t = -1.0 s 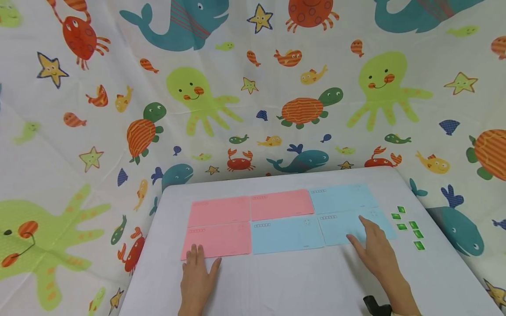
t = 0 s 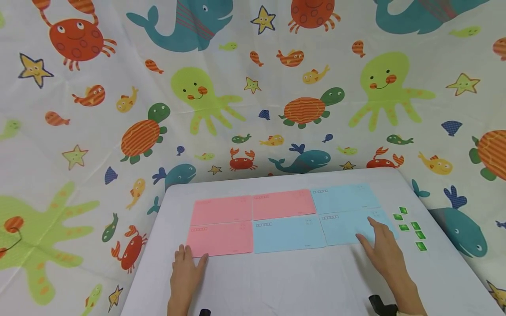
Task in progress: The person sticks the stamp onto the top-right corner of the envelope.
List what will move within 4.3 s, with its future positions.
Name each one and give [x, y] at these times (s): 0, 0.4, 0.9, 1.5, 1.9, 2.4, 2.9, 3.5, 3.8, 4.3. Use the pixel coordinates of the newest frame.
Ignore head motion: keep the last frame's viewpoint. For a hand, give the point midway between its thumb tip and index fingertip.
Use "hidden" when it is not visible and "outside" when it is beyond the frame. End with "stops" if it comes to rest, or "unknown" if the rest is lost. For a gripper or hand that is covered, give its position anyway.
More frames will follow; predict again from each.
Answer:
right hand: [361, 230] [363, 229] [368, 229] [379, 229] [386, 229] [395, 231] [401, 234] [410, 240] [415, 244] [415, 251]

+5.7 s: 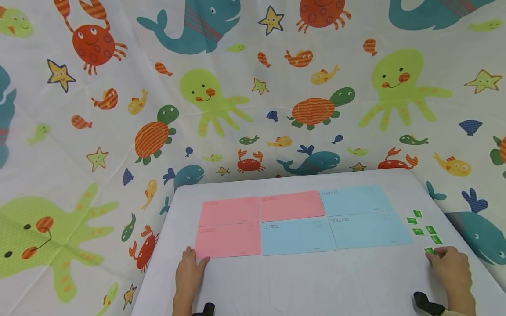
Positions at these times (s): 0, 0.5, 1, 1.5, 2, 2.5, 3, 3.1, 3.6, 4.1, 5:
green postage stamp: [429, 251] [428, 252] [427, 250] [426, 248] [422, 245] [414, 233] [409, 226] [409, 225] [402, 222] [392, 218] [372, 214]

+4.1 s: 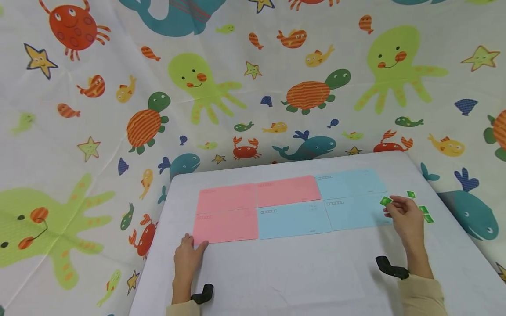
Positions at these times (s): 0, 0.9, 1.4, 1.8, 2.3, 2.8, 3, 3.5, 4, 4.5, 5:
green postage stamp: [386, 201] [366, 197] [351, 194] [337, 193] [326, 193] [316, 192] [310, 193] [295, 194] [281, 196] [271, 199] [260, 204]
right hand: [388, 200] [367, 196] [352, 194] [337, 192] [326, 193] [315, 194] [309, 193] [293, 194] [278, 196] [268, 198] [257, 203]

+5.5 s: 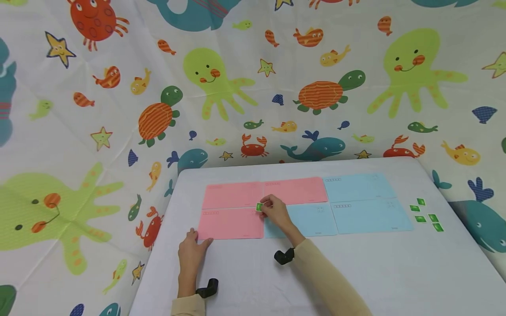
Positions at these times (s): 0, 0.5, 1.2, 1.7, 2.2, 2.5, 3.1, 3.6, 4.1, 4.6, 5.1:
green postage stamp: [259, 207] [252, 211] [248, 212] stops
right hand: [257, 206] [250, 210] [246, 211] [246, 211] [245, 212] [244, 213] [248, 207] [256, 204] [269, 203] [279, 202] [303, 200]

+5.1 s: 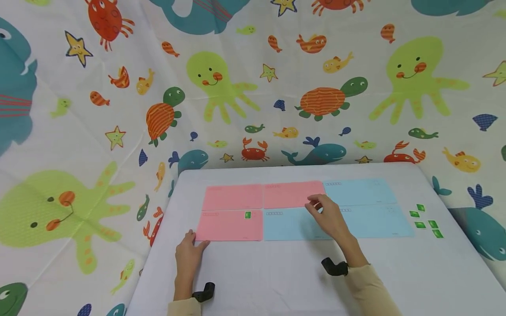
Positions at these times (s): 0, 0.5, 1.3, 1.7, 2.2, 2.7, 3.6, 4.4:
left hand: [195, 238] [195, 238] [192, 240] [192, 240] [191, 240] [200, 236] [240, 229] [258, 233]
right hand: [303, 203] [337, 205] [398, 216] [415, 220] [427, 227] [426, 230] [420, 230] [412, 224]

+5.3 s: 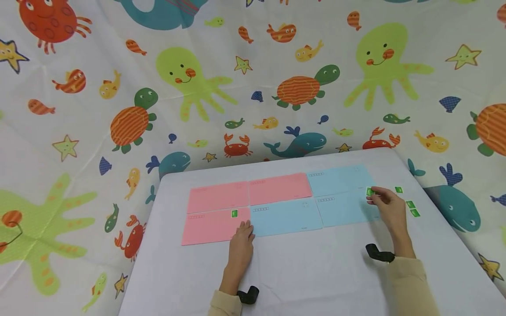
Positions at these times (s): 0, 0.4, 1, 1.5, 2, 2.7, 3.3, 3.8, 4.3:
green postage stamp: [370, 192] [356, 189] [331, 189] [315, 193] [305, 199] [298, 203] stops
right hand: [371, 192] [355, 190] [330, 189] [314, 194] [304, 201] [298, 206] stops

